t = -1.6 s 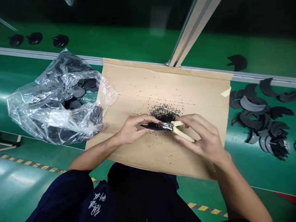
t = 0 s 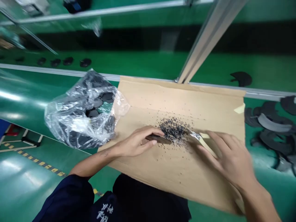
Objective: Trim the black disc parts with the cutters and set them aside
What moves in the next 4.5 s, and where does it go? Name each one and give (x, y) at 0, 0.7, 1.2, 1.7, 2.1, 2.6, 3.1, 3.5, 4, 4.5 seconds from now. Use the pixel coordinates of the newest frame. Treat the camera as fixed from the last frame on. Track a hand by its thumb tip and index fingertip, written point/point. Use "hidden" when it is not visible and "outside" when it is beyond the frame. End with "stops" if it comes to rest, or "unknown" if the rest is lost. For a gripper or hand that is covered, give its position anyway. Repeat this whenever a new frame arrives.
cream-handled cutters: (202, 139) (211, 147) stops
black disc assembly: (158, 138) (122, 64) (105, 66) stops
black round disc: hidden hidden hidden (114, 91) (110, 95) (144, 125) (164, 134) (164, 136) (162, 137) (162, 140)
black crescent piece: hidden hidden hidden (268, 108) (182, 132) (167, 135) (169, 141) (168, 142) (169, 141) (169, 143)
left hand: (158, 141)/(164, 134) (125, 68)/(122, 68) unknown
right hand: (200, 144)/(201, 131) (248, 115)/(236, 112) unknown

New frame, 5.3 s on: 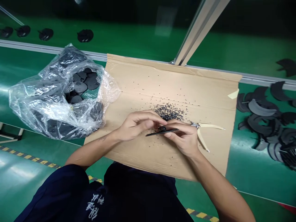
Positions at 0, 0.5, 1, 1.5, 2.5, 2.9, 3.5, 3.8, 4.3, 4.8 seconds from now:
cream-handled cutters: (203, 131) (203, 131) (203, 131) (198, 130) (179, 129) (185, 127) (181, 133) (181, 132) (184, 129) (177, 141)
black round disc: (160, 130) (160, 143) (155, 131) (156, 125) (160, 122) (157, 124) (155, 130) (156, 129) (155, 128) (158, 124)
black crescent piece: (165, 132) (161, 146) (159, 133) (160, 126) (162, 123) (160, 126) (159, 132) (159, 131) (158, 130) (164, 129)
left hand: (155, 126)/(166, 126) (163, 139)/(166, 140) (162, 132)/(165, 124) (161, 129)/(165, 121) (160, 128)/(166, 121) (159, 127)/(167, 119) (161, 133)/(166, 126) (161, 133)/(167, 125) (161, 132)/(167, 123) (158, 126)/(156, 117)
right hand: (162, 132)/(159, 129) (165, 139)/(162, 133) (181, 138)/(186, 119) (196, 135)/(193, 120) (178, 131)/(178, 122) (181, 130)/(185, 120) (178, 136)/(180, 122) (177, 135)/(180, 122) (181, 131)/(182, 120) (175, 142)/(173, 130)

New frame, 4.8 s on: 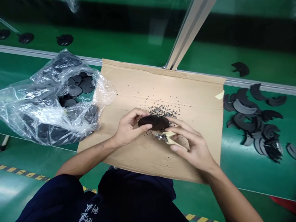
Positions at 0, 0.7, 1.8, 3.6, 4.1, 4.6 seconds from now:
cream-handled cutters: (171, 139) (173, 126) (173, 129) (194, 130) stops
black round disc: (152, 122) (153, 126) (154, 128) (86, 43) stops
black crescent piece: (157, 126) (157, 129) (158, 131) (88, 46) stops
black round disc: hidden hidden hidden (86, 81) (88, 90) (154, 126)
black crescent piece: hidden hidden hidden hidden (193, 116) (161, 133)
left hand: (153, 125)/(150, 117) (151, 125)/(157, 122) (154, 129)/(158, 123) (89, 90)/(91, 86) (91, 88)/(96, 80) (156, 124)/(161, 115)
right hand: (169, 140)/(167, 128) (171, 131)/(173, 116) (171, 132)/(171, 121) unknown

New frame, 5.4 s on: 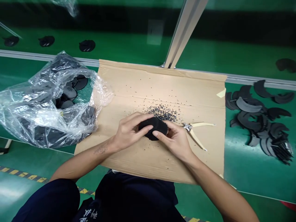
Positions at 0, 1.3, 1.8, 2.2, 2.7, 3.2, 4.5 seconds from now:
cream-handled cutters: (194, 131) (194, 131) (194, 131) (194, 131) (194, 131) (194, 131) (169, 132)
black round disc: (150, 126) (150, 134) (151, 134) (150, 133) (146, 143) (146, 131) (146, 127)
black crescent piece: (157, 131) (157, 137) (156, 136) (156, 135) (148, 147) (152, 134) (151, 130)
left hand: (152, 125)/(154, 115) (154, 137)/(160, 125) (153, 135)/(158, 128) (151, 140)/(160, 129) (154, 142)/(154, 140) (154, 136)/(156, 126) (154, 132)/(156, 124)
right hand: (152, 132)/(155, 129) (156, 134)/(155, 135) (155, 135)/(155, 138) (153, 135)/(153, 137) (154, 140)/(149, 137) (168, 137)/(169, 124) (168, 134)/(165, 124)

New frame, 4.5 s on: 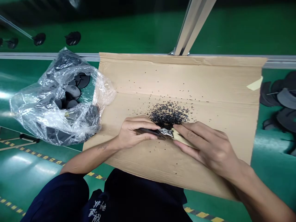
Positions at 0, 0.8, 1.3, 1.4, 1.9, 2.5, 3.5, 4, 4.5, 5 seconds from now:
cream-handled cutters: (178, 136) (177, 141) (194, 135) (187, 134) (182, 133) (202, 134) (222, 132) stops
black round disc: (150, 131) (152, 130) (158, 130) (159, 131) (159, 135) (159, 133) (106, 37) stops
black crescent piece: (156, 134) (157, 131) (165, 134) (165, 136) (164, 140) (167, 138) (111, 40) stops
left hand: (160, 138)/(162, 129) (159, 136)/(160, 128) (149, 129)/(163, 124) (149, 129)/(163, 124) (152, 130)/(166, 126) (155, 133)/(167, 126) (120, 40)/(116, 44) (64, 121)/(78, 117) unknown
right hand: (177, 139)/(173, 128) (171, 137)/(167, 131) (189, 135)/(183, 120) (186, 135)/(179, 121) (182, 132)/(173, 122) (192, 132)/(187, 122) outside unknown

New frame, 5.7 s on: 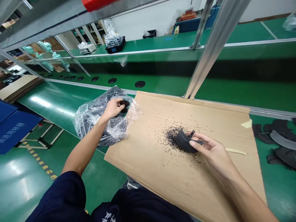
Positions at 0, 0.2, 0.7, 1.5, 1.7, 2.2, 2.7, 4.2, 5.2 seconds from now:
cream-handled cutters: (229, 152) (229, 152) (229, 152) (229, 152) (229, 152) (229, 152) (229, 152) (229, 152) (190, 148)
black round disc: (124, 105) (125, 99) (169, 135) (172, 145) (171, 144) (170, 147) (169, 149) (170, 148) (169, 143)
black crescent piece: (185, 142) (183, 143) (175, 151) (175, 151) (176, 147) (175, 151) (174, 151) (175, 151) (172, 145)
left hand: (124, 104)/(124, 104) (125, 99)/(124, 102) (169, 133)/(165, 124) (171, 144)/(173, 137) (173, 146)/(175, 135) (173, 151)/(177, 142) (173, 151)/(179, 143) (174, 155)/(178, 147) (174, 150)/(177, 142)
right hand: (188, 139)/(187, 134) (186, 139)/(186, 134) (177, 143)/(177, 142) (174, 146)/(173, 144) (175, 146)/(173, 146) (176, 152)/(172, 145) (175, 153)/(171, 147) (180, 157)/(179, 148) (189, 156)/(186, 142)

